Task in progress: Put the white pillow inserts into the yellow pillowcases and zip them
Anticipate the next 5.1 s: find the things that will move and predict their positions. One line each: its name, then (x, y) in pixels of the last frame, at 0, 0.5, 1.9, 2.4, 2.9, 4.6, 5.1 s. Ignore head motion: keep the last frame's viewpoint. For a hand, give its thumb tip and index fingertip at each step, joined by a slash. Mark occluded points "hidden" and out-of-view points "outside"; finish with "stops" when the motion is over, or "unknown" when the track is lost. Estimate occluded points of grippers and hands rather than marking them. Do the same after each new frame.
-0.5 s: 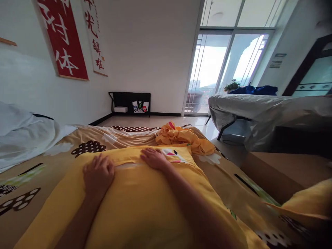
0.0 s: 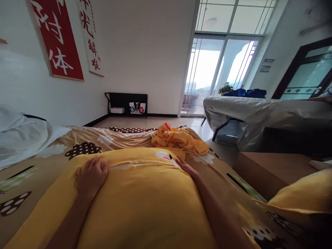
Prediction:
yellow pillowcase with white insert: (139, 197) (135, 199) (156, 199) (151, 194) (154, 188) (148, 192) (148, 191)
left hand: (104, 163)/(101, 158) (102, 163)/(99, 161) (87, 179)/(87, 183) (118, 158)/(119, 161) (104, 173)/(111, 165) (109, 166)/(111, 170) (107, 165)/(110, 169)

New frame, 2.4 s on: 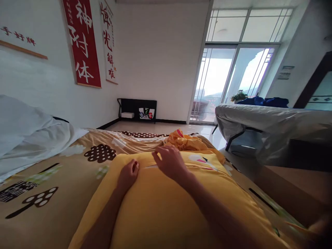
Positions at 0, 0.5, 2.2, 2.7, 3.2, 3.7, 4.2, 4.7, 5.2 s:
yellow pillowcase with white insert: (169, 201) (169, 193) (162, 198) (163, 197) (165, 196) (163, 197) (160, 196) (161, 196) (168, 196)
left hand: (137, 161)/(137, 164) (124, 174)/(130, 167) (128, 168)/(129, 172) (127, 167)/(129, 171) (125, 167)/(129, 170) (127, 168)/(128, 169) (125, 167)/(127, 169) (125, 167)/(127, 168) (132, 165)/(137, 163)
right hand: (153, 155)/(155, 158) (146, 172)/(144, 173) (132, 172)/(132, 173) unknown

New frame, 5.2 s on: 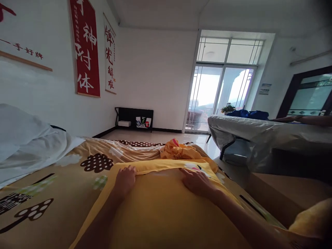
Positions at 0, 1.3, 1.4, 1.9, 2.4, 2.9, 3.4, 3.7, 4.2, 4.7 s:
yellow pillowcase with white insert: (166, 204) (163, 198) (163, 197) (164, 196) (162, 197) (163, 194) (159, 195) (162, 197) (165, 197) (180, 212)
left hand: (131, 174)/(136, 173) (143, 168)/(144, 171) (143, 168)/(144, 171) (142, 170)/(143, 172) (140, 170)/(140, 173) (139, 165)/(141, 170) (141, 165)/(142, 168) (146, 167)/(145, 170) (149, 176)/(138, 186) (177, 185)/(181, 173)
right hand: (185, 178)/(180, 169) (176, 181)/(177, 188) (180, 182)/(179, 189) (156, 174)/(154, 177) (144, 173)/(145, 176) (148, 172)/(147, 172) (163, 172)/(167, 174) (177, 176)/(181, 178) (198, 181)/(203, 186) (206, 185)/(212, 190)

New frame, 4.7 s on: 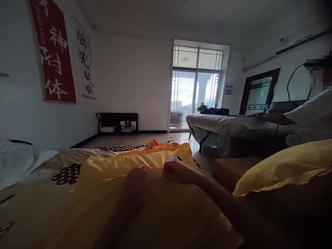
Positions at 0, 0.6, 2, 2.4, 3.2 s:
yellow pillowcase with white insert: (143, 199) (145, 199) (149, 203) (150, 202) (148, 208)
left hand: (142, 177)/(147, 167) (162, 175)/(160, 177) (168, 183)/(164, 192) (183, 185)/(180, 183) (128, 179)/(126, 173)
right hand: (166, 174)/(170, 176) (174, 177)/(174, 180) (198, 198)/(196, 204) (190, 191)/(188, 195) (177, 178)/(175, 182)

